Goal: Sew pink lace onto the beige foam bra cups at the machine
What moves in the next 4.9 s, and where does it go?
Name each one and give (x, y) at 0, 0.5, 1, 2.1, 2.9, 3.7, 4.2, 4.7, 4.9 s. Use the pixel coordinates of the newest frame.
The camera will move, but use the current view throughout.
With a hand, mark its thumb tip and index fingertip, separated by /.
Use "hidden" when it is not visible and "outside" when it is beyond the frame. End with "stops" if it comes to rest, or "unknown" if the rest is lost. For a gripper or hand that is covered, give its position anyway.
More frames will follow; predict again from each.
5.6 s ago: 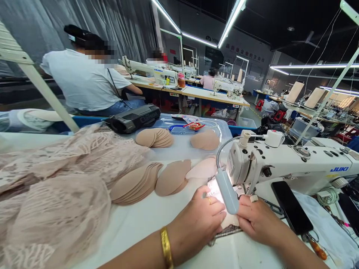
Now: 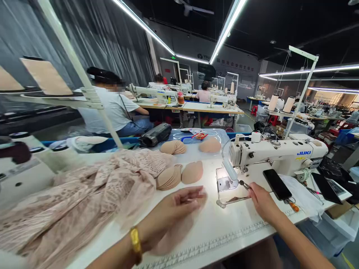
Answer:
pink lace piece: hidden (195, 236) (181, 238) (208, 210) (218, 229) (214, 230) (213, 229) (215, 229) (216, 227)
beige foam bra cup: hidden hidden hidden hidden hidden (170, 177) (176, 178) (193, 194) (209, 218)
metal thread snips: (247, 187) (216, 213) (230, 221) (258, 192) stops
right hand: (250, 190)/(248, 194) (218, 212)/(222, 218) (225, 225)/(233, 231) (252, 203)/(251, 192) (227, 202)/(228, 208) (229, 192)/(227, 202) (228, 192)/(227, 201) (236, 187)/(227, 198) (231, 195)/(227, 200)

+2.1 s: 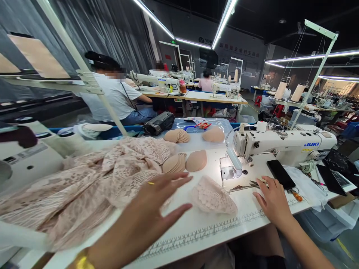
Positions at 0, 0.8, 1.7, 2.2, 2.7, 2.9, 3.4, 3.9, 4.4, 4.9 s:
pink lace piece: (213, 197) (223, 215) (219, 216) (218, 215) (220, 215) (220, 213) (220, 229) (214, 174) (201, 174) (200, 178)
beige foam bra cup: hidden hidden (175, 164) (181, 165) (198, 181) (214, 204) (212, 214) (216, 174) (222, 183) (227, 182)
left hand: (187, 205)/(190, 178) (224, 195)/(218, 194) (172, 165)/(171, 165) (178, 163)/(177, 166) (203, 172)/(197, 174) (219, 187)/(212, 189) (222, 194)/(221, 185) (205, 177)/(197, 182) (218, 189)/(218, 195) (223, 186)/(227, 189)
right hand: (256, 192)/(255, 182) (231, 190)/(232, 196) (233, 181)/(231, 190) (232, 181)/(231, 189) (240, 177)/(231, 187) (236, 184)/(231, 188) (223, 197)/(225, 197) (233, 177)/(222, 180) (235, 184)/(230, 192) (239, 186)/(234, 190)

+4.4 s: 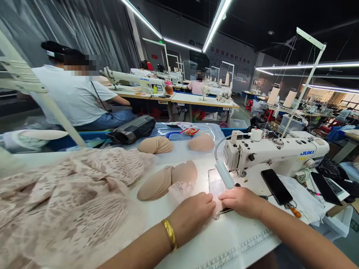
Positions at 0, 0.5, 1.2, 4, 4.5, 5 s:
pink lace piece: (185, 194) (184, 199) (186, 198) (181, 190) (194, 220) hidden
beige foam bra cup: (212, 203) (217, 201) (219, 199) (209, 188) (213, 227) hidden
left hand: (206, 212)/(207, 219) (213, 207)/(217, 211) (217, 205)/(225, 202) (200, 191)/(210, 190) unknown
right hand: (228, 203)/(221, 214) (233, 206)/(227, 211) (234, 203)/(226, 205) unknown

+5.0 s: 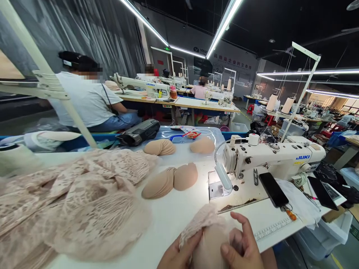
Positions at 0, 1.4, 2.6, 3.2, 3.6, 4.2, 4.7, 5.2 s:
pink lace piece: hidden (210, 227) (216, 218) (223, 231) (222, 230) (222, 227) (224, 224) (224, 219)
beige foam bra cup: hidden (219, 239) (223, 223) (225, 215) (223, 212) (223, 210) (222, 204) (220, 195)

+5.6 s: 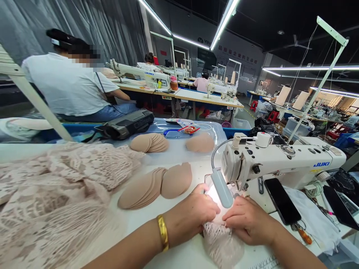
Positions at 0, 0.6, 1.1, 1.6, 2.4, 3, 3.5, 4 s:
pink lace piece: (222, 239) (229, 218) (229, 213) (223, 219) (224, 216) (224, 215) stops
beige foam bra cup: (218, 205) (213, 192) (211, 192) (216, 218) (221, 211) (222, 210) stops
left hand: (198, 220)/(199, 226) (217, 205)/(223, 211) (214, 214)/(223, 215) (206, 238)/(217, 231) (210, 211)/(214, 220) (210, 210)/(214, 217) (211, 211)/(214, 216) unknown
right hand: (233, 226)/(227, 233) (241, 206)/(233, 205) (243, 202)/(232, 198) (234, 212)/(223, 210) (240, 208)/(227, 203) (241, 206)/(228, 199) (243, 199)/(234, 197) (243, 199)/(234, 199)

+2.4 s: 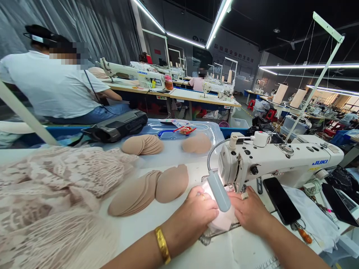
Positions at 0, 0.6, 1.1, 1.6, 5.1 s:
right hand: (239, 209)/(225, 205) (240, 207)/(227, 201) (242, 200)/(232, 198) (242, 200)/(233, 200) (235, 202)/(230, 203)

